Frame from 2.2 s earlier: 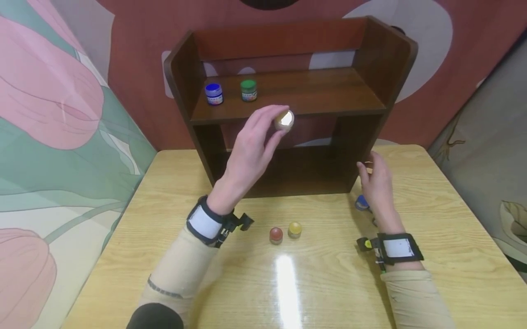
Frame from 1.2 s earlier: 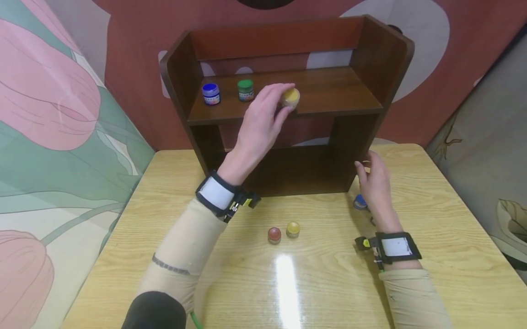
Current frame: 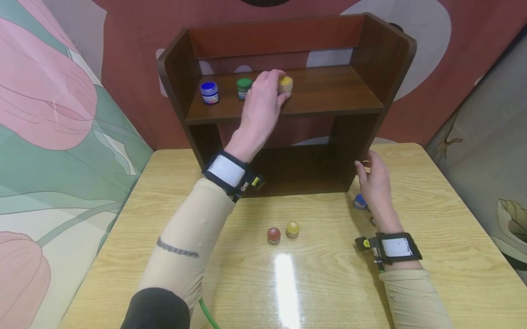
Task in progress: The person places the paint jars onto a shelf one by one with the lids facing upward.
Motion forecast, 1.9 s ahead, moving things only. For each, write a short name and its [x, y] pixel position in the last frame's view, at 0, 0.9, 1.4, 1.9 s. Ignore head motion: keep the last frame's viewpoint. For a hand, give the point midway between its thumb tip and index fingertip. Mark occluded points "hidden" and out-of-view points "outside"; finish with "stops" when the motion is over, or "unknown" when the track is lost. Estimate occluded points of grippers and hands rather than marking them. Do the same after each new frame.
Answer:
left hand: [290, 85] [290, 86] [293, 82] [293, 116]

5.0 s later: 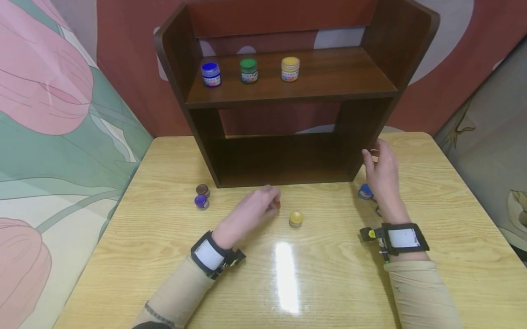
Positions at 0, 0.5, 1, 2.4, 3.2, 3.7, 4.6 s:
red paint jar: [274, 206] [271, 203] [271, 203] [276, 187] [298, 141] [311, 106] [340, 72]
left hand: [279, 207] [278, 203] [277, 204] [283, 187] [305, 141] [318, 106] [345, 73]

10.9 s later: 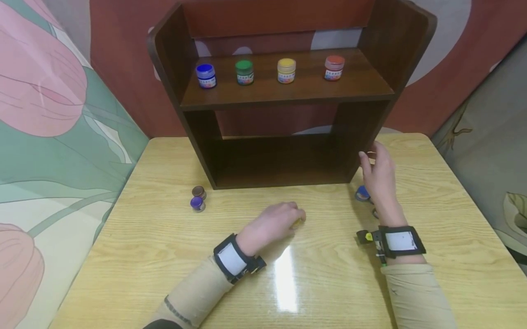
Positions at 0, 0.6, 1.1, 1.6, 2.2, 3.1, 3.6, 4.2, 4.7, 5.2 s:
yellow paint jar: [295, 222] [293, 220] [290, 214] [291, 210] [288, 208] [288, 204] [289, 194] [293, 185] [299, 180] [307, 154]
left hand: [301, 227] [295, 222] [296, 217] [298, 214] [296, 211] [296, 206] [296, 194] [300, 184] [306, 180] [313, 155]

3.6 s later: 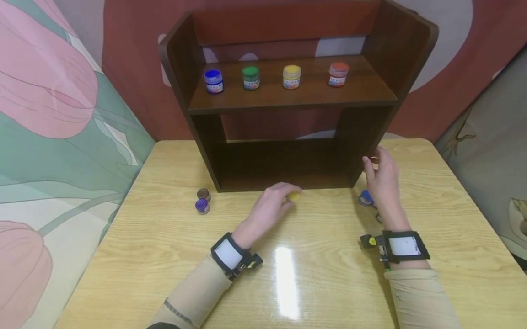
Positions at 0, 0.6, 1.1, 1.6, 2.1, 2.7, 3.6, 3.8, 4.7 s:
yellow paint jar: [293, 196] [297, 188] [303, 184] [311, 158] [328, 132] [355, 104] [365, 89] [370, 89] [378, 83]
left hand: [300, 197] [304, 187] [310, 184] [317, 159] [335, 132] [362, 103] [373, 89] [379, 89] [385, 82]

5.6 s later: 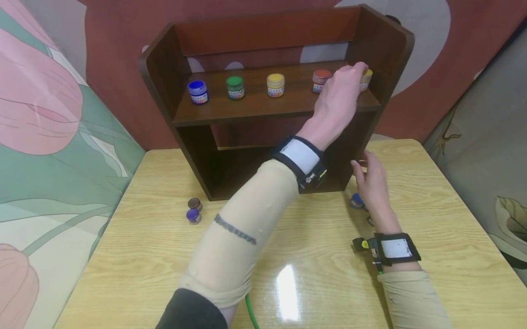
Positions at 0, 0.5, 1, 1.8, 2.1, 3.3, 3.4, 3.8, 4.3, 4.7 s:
purple paint jar: [194, 217] [194, 217] [194, 217] hidden hidden [193, 215] [194, 216] [198, 210] [204, 203] [219, 202]
left hand: [370, 81] [368, 79] [378, 75] [311, 136] [266, 155] [196, 211] [198, 213] [193, 213] [215, 207] [227, 204]

